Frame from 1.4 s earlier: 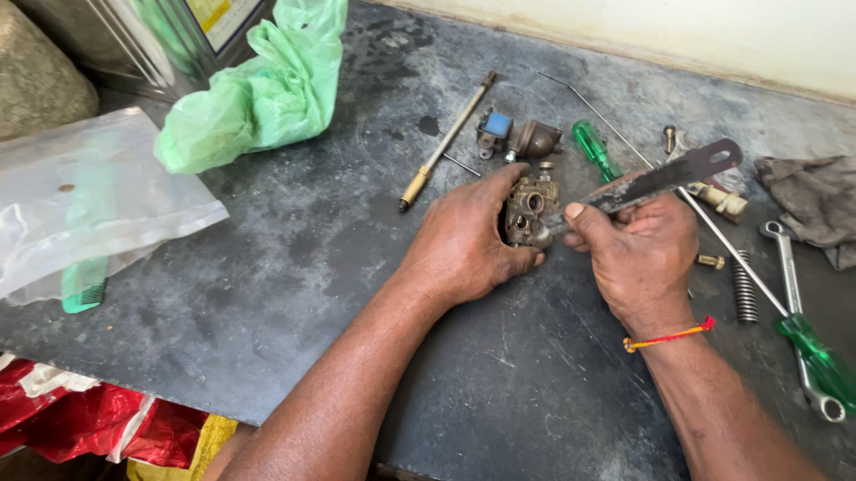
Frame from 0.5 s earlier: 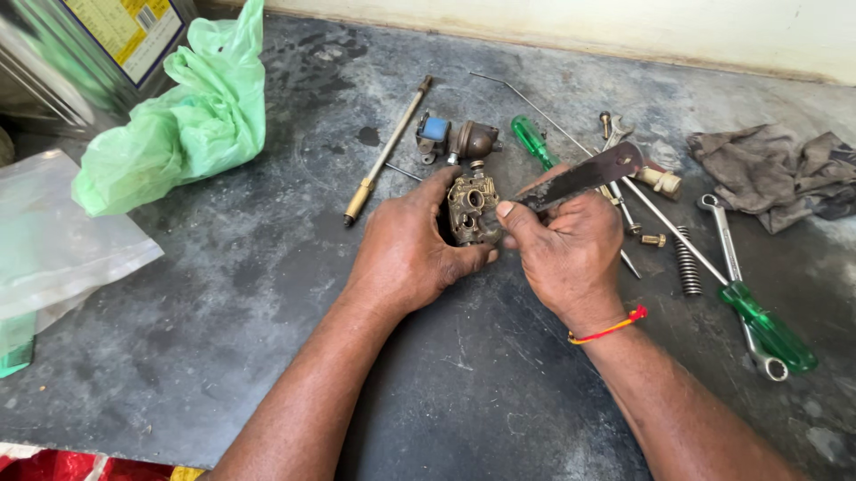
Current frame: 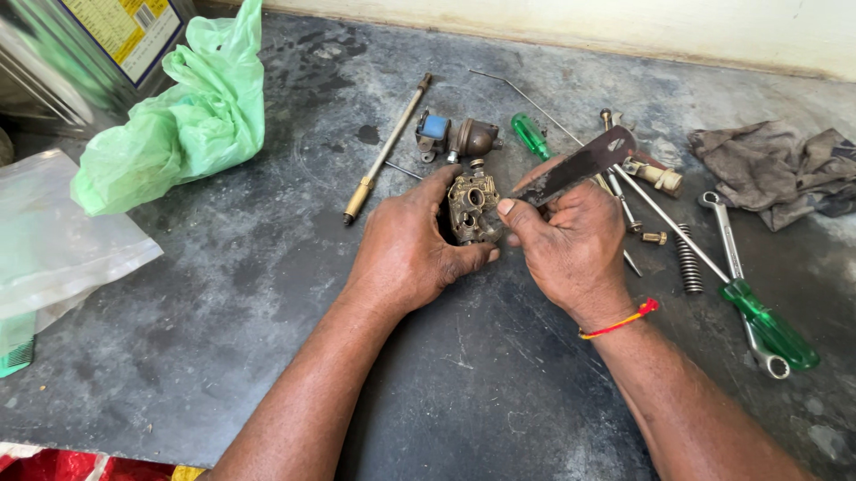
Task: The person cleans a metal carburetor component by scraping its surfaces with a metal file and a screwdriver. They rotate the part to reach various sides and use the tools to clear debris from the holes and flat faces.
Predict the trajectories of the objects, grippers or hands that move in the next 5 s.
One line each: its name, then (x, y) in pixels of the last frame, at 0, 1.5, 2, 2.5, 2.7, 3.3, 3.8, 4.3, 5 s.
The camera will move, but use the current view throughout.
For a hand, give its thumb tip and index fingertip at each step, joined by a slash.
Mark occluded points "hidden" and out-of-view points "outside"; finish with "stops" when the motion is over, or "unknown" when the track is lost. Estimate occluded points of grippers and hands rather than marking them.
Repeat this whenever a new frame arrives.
flat metal file blade: (564, 174) (555, 177) (540, 175) (548, 178) (539, 182) (604, 154) (573, 165) (562, 166) (555, 180)
left hand: (489, 258)/(454, 167) (487, 261)/(445, 168) (488, 255)/(457, 181) (494, 259)/(455, 171) (489, 255)/(451, 174) (480, 259)/(457, 158) (446, 232)/(452, 180) stops
right hand: (504, 200)/(514, 201) (507, 201)/(511, 193) (503, 200)/(509, 192) (497, 199)/(498, 187) (502, 204)/(506, 196) (542, 183)/(542, 177) (513, 208)/(514, 190) (505, 211)/(523, 184) (495, 205)/(513, 180)

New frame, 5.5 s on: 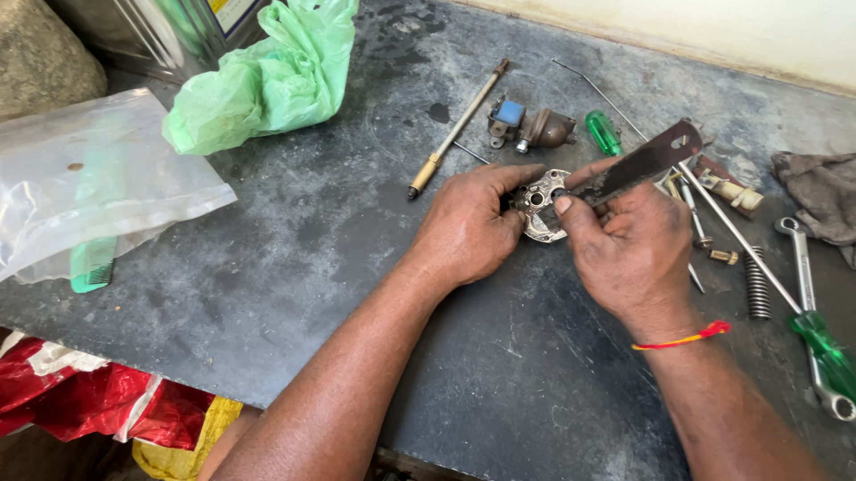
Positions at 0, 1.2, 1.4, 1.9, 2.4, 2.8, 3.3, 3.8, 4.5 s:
flat metal file blade: (625, 174) (616, 221) (603, 208) (561, 227) (569, 232) (560, 226) (555, 234) (559, 228) (562, 228)
right hand: (565, 197)/(576, 181) (584, 253)/(587, 160) (627, 264)/(598, 141) (576, 259)/(569, 225) (581, 263)/(576, 218) (562, 246)/(563, 214) (557, 258)/(557, 227) (572, 250)/(566, 218) (571, 251)/(565, 219)

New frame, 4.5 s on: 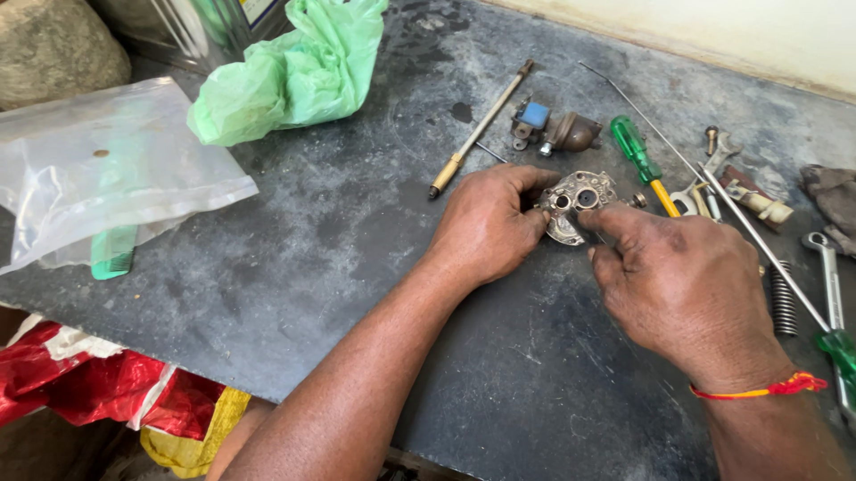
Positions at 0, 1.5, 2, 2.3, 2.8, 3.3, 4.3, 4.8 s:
flat metal file blade: (586, 232) (679, 178) (673, 181) (669, 179) (664, 173) (702, 181) (672, 259) (667, 246)
left hand: (541, 218)/(551, 175) (443, 282)/(376, 183) unknown
right hand: (595, 255)/(590, 223) (674, 191)/(695, 161) (671, 191)/(690, 160) (668, 195)/(687, 165) (665, 195)/(686, 161) (720, 192)/(712, 152) (599, 236)/(605, 210) (595, 230)/(599, 210)

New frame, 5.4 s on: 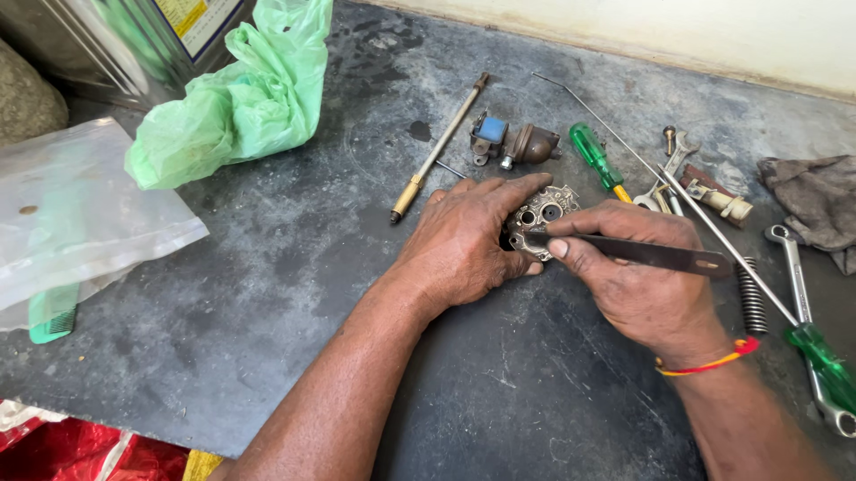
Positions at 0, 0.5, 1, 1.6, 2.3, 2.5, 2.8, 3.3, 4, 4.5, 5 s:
metal carburetor component: (542, 222) (541, 222) (551, 225) (568, 219) (557, 230) (555, 233) (550, 228) (543, 216) stops
flat metal file blade: (629, 251) (630, 255) (729, 219) (687, 220) (702, 214) (693, 215) (680, 218) (669, 249) (633, 253) (637, 245) (628, 244)
left hand: (538, 274)/(544, 173) (538, 274)/(544, 175) (540, 272)/(550, 185) (528, 255)/(586, 229) (524, 250)/(552, 187) (525, 251)/(544, 190) (522, 234)/(531, 192) (518, 203)/(519, 181) stops
right hand: (558, 247)/(557, 227) (557, 247)/(561, 229) (653, 182)/(646, 172) (632, 193)/(610, 186) (659, 182)/(633, 177) (647, 188)/(619, 185) (635, 194)/(608, 187) (589, 229)/(599, 207) (562, 235)/(566, 219) (563, 229)/(563, 215) (558, 231)/(559, 217)

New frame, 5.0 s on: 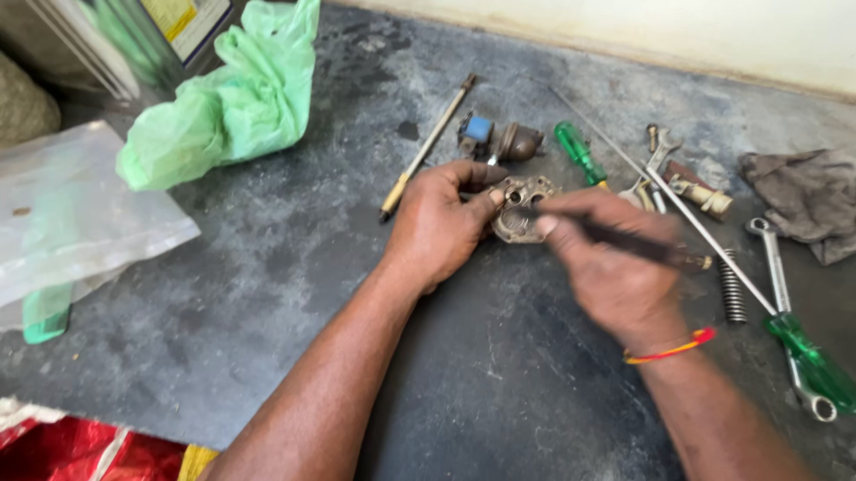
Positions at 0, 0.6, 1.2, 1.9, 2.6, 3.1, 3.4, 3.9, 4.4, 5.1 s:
flat metal file blade: (609, 237) (617, 233) (616, 235) (593, 251) (616, 237) (610, 235) (616, 234) (609, 240) (610, 244) (621, 230)

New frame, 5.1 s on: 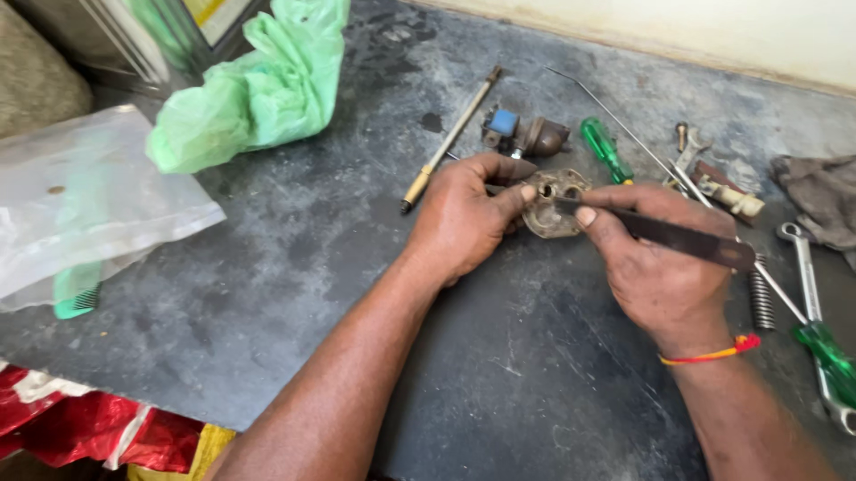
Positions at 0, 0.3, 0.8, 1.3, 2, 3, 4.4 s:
metal carburetor component: (556, 203) (558, 205) (562, 205) (561, 211) (551, 205) (553, 216) (555, 225)

